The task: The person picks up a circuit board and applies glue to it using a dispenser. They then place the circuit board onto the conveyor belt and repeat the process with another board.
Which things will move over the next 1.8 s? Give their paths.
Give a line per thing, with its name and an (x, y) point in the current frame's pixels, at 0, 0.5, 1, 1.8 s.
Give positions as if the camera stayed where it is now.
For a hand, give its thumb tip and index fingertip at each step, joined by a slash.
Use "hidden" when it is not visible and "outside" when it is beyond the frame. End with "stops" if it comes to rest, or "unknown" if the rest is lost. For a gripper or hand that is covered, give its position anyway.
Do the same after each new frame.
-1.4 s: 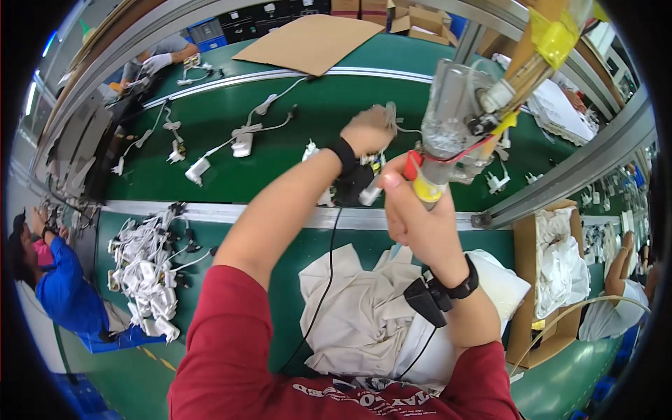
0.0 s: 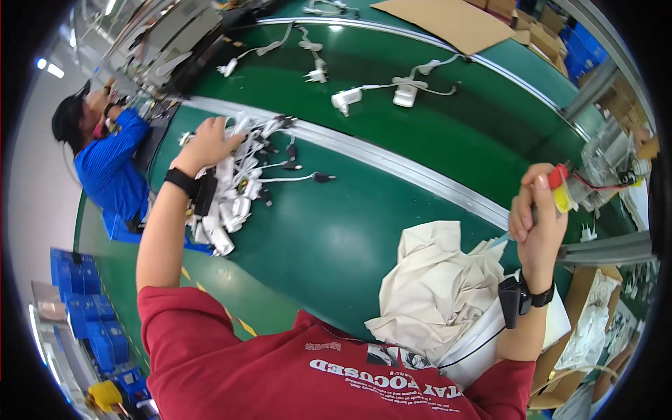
glue dispenser with red switch and yellow tape: (570, 190) (579, 202) (581, 200) (585, 196)
white charger with circuit board and cable: (346, 100) (367, 88) (526, 124) (484, 252)
left hand: (238, 131)/(227, 116) (377, 96)/(377, 83) (540, 107)/(534, 112) (490, 255)/(505, 239)

